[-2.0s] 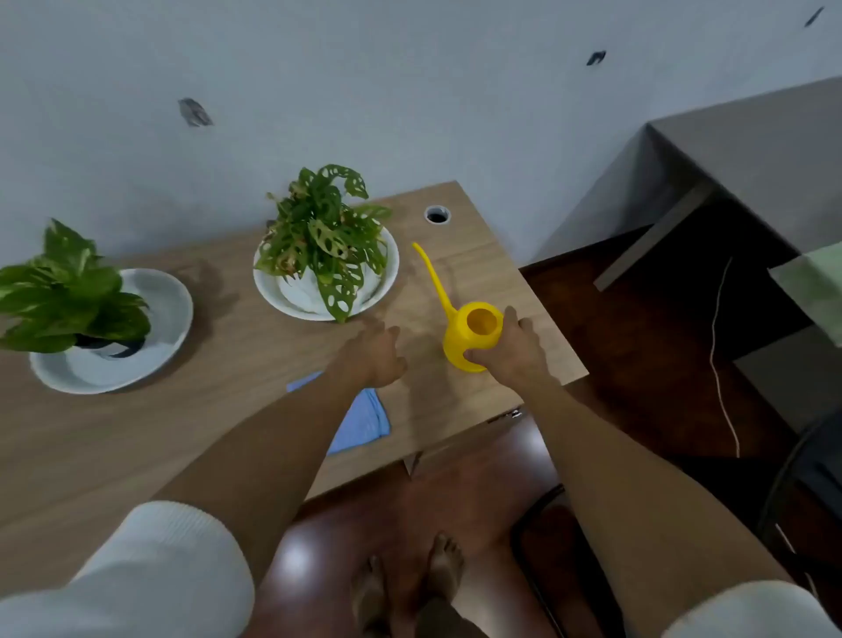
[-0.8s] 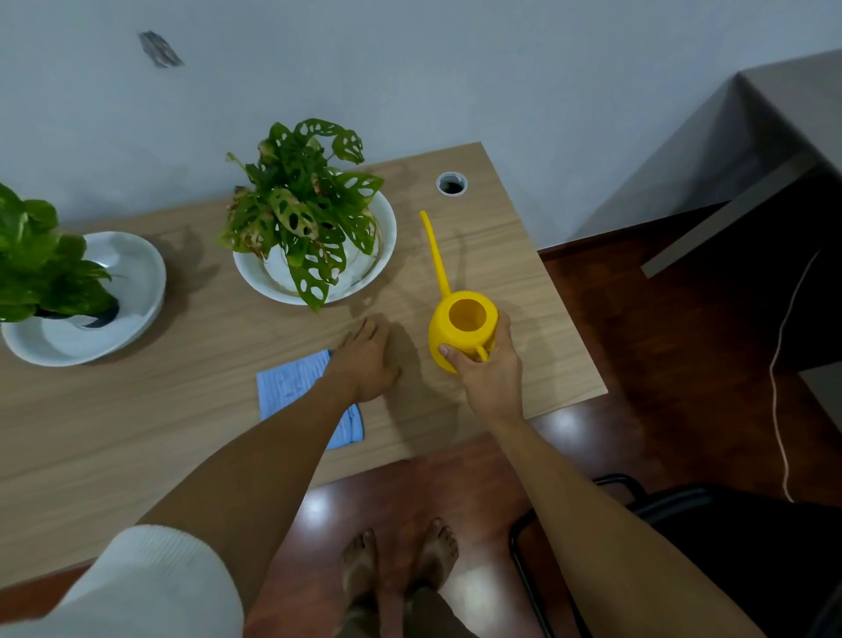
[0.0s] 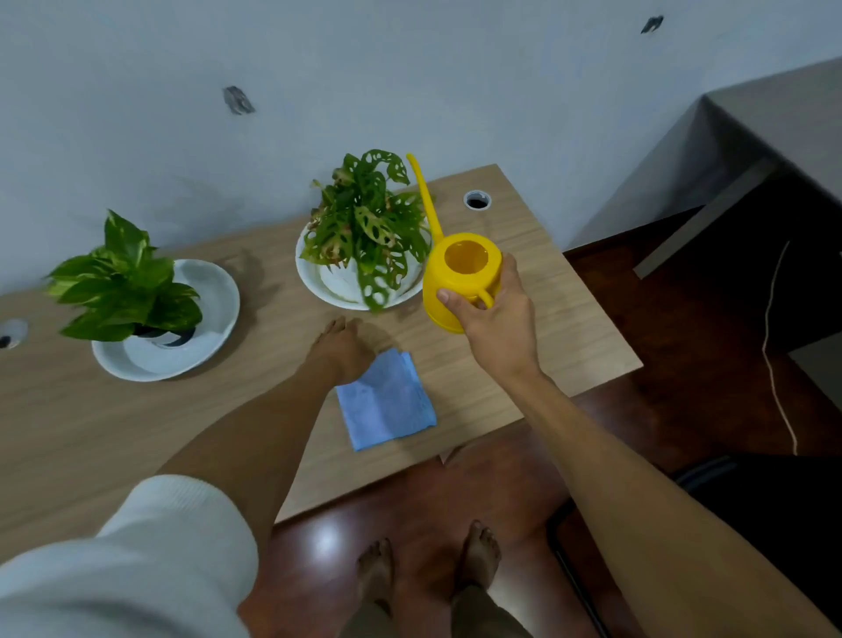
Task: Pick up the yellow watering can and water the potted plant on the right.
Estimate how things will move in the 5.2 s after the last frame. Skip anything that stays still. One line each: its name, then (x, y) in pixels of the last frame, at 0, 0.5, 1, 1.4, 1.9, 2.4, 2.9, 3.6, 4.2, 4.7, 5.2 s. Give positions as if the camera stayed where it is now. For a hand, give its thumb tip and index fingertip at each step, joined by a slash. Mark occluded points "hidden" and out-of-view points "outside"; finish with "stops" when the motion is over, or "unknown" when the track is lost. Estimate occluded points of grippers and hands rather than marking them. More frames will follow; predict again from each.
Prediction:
yellow watering can: (460, 279) (378, 314) (358, 328) (356, 312) (349, 307) (344, 302) (340, 305) (352, 306) (350, 303) (326, 299) (347, 286)
left hand: (369, 351)/(350, 327) (327, 355)/(313, 331) (328, 356)/(312, 322) stops
right hand: (441, 290)/(480, 260) (354, 316)/(398, 290) (334, 324)/(377, 303) (330, 300)/(375, 282) (323, 288)/(374, 273) (317, 279)/(368, 265) (315, 279)/(368, 271) (326, 277)/(380, 276) (323, 273)/(375, 273) (307, 272)/(336, 273) (318, 251)/(372, 251)

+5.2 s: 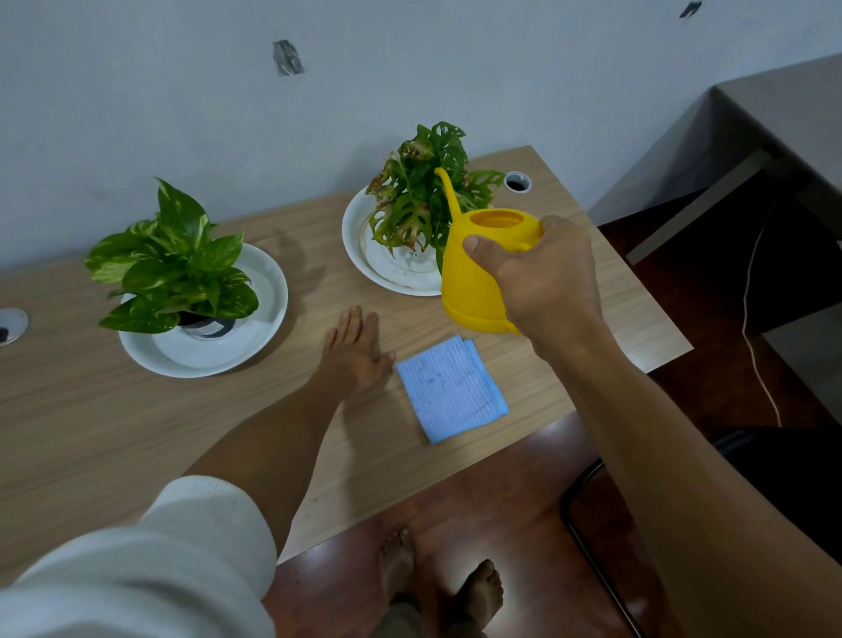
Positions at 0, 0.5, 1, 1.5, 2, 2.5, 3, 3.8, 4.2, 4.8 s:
yellow watering can: (488, 267) (487, 277) (513, 264) (492, 273) (506, 274) (495, 264) (496, 282) (496, 269) (501, 284) (485, 279)
left hand: (392, 351)/(371, 311) (393, 351)/(370, 311) (393, 351)/(371, 311) (392, 351)/(370, 311) (393, 351)/(371, 310) (392, 352)/(370, 312) (393, 351)/(371, 311) (393, 352)/(371, 311) (390, 356)/(368, 317) (343, 387)/(308, 359)
right hand: (468, 228)/(509, 229) (467, 241)/(504, 243) (494, 222)/(538, 223) (470, 235)/(510, 239) (486, 234)/(529, 242) (475, 223)/(515, 232) (477, 245)/(517, 255) (477, 228)/(519, 235) (486, 252)/(518, 249) (471, 268)/(503, 237)

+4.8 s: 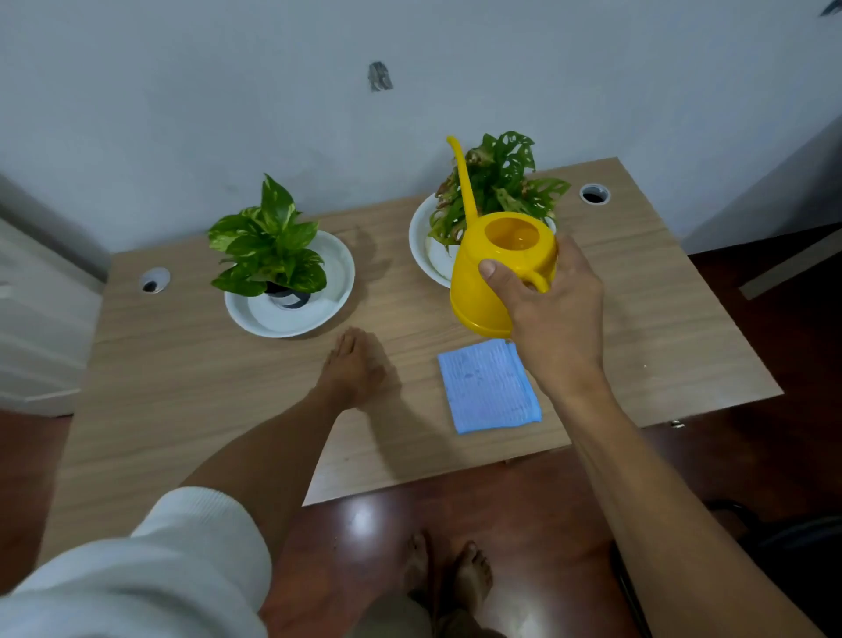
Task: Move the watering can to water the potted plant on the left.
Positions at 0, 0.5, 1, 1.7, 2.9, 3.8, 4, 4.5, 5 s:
yellow watering can: (500, 271) (338, 291) (285, 311) (250, 314) (245, 313) (267, 297) (259, 299) (269, 311) (270, 295)
left hand: (385, 367)/(361, 339) (306, 384)/(278, 355) (293, 385)/(264, 359) stops
right hand: (483, 258)/(525, 234) (315, 279)/(351, 263) (253, 292)/(289, 274) (216, 288)/(243, 271) (215, 294)/(236, 287) (216, 275)/(279, 259) (208, 277)/(275, 261) (225, 290)/(272, 271) (216, 272)/(286, 253)

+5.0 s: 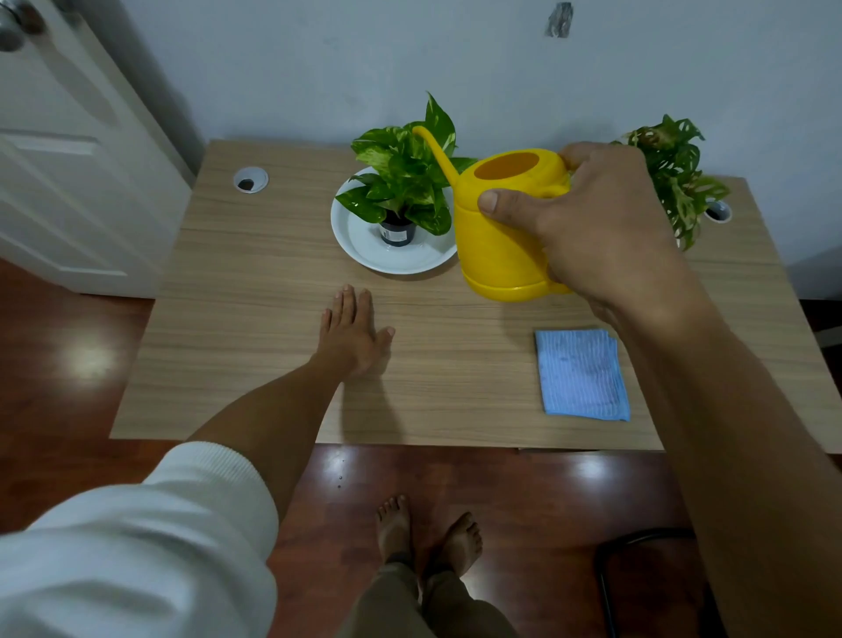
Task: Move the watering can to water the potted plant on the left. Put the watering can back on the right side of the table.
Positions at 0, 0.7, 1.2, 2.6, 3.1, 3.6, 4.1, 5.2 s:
yellow watering can: (509, 224) (511, 242) (502, 234) (486, 240) (485, 232) (499, 239) (491, 252) (821, 347)
left hand: (390, 326)/(361, 290) (389, 326)/(361, 291) (390, 326)/(361, 291) (389, 326)/(360, 290) (389, 325)/(360, 290) (389, 325)/(360, 290) (397, 332)/(368, 291) (655, 367)/(630, 323)
right hand: (480, 182)/(530, 183) (478, 209)/(531, 203) (473, 196)/(511, 193) (452, 211)/(486, 199) (457, 197)/(498, 181) (473, 207)/(508, 179) (483, 229)/(510, 220) outside

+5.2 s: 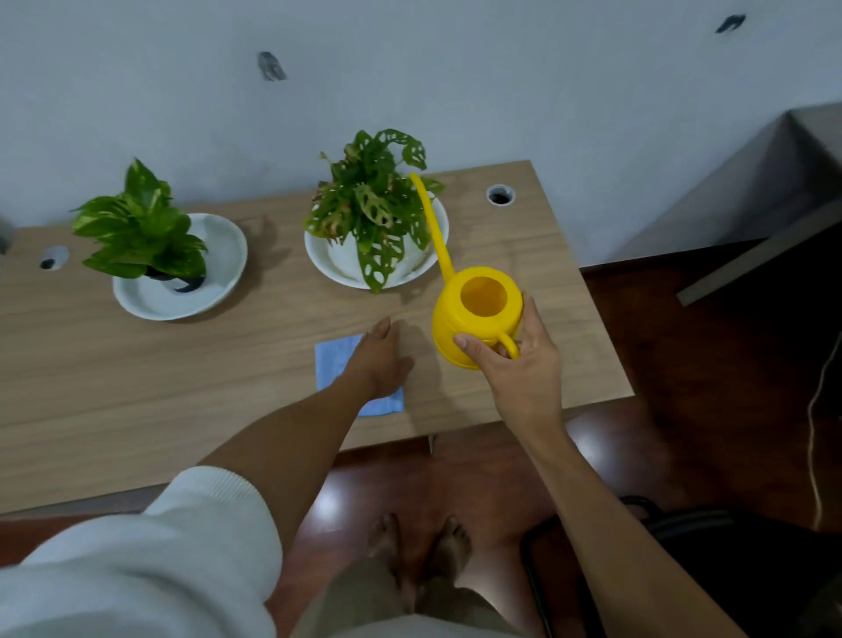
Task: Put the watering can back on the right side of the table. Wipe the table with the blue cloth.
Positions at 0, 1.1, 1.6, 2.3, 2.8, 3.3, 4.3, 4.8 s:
yellow watering can: (476, 313) (517, 343) (525, 347) stops
blue cloth: (345, 368) (345, 368) (345, 368) (345, 368) (357, 373) (390, 331) (307, 303) (287, 245)
left hand: (411, 357)/(392, 319) (468, 348)/(445, 314) (453, 345)/(438, 318) (306, 370)/(282, 343) (269, 366)/(245, 338) (271, 366)/(247, 337) (243, 354)/(215, 328) (244, 354)/(217, 329)
right hand: (457, 337)/(508, 284) (507, 349)/(546, 323) (524, 349)/(571, 339) (348, 353)/(362, 321) (327, 375)/(349, 343) (365, 319)/(404, 303) (289, 302)/(307, 275) (268, 245)/(287, 222)

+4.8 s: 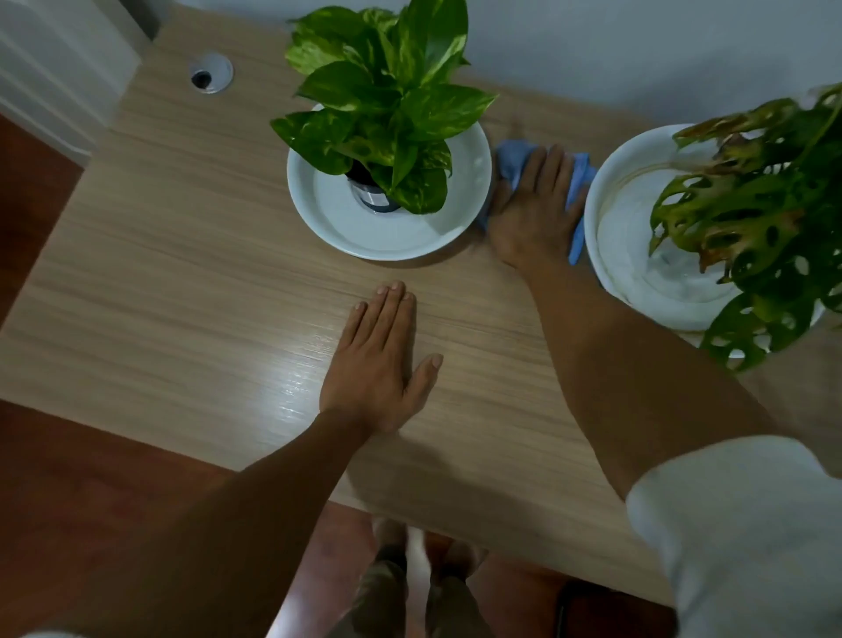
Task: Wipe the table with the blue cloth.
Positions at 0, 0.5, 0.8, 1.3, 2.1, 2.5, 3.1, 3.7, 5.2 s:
blue cloth: (539, 195) (541, 163) (520, 227) (517, 272) (416, 333) (437, 334) (434, 330) (288, 269) (233, 143)
left hand: (432, 351)/(403, 292) (428, 350)/(400, 292) (428, 351)/(400, 292) (423, 352)/(404, 293) (311, 340)/(298, 288) (270, 332)/(241, 286) (274, 331)/(244, 284) (182, 275)/(170, 230) (128, 285)/(117, 239)
right hand: (509, 182)/(547, 152) (498, 152)/(524, 118) (484, 215)/(498, 177) (482, 260)/(497, 221) (376, 327)/(403, 285) (402, 338)/(412, 292) (395, 321)/(426, 279) (242, 266)/(267, 223) (188, 142)/(210, 105)

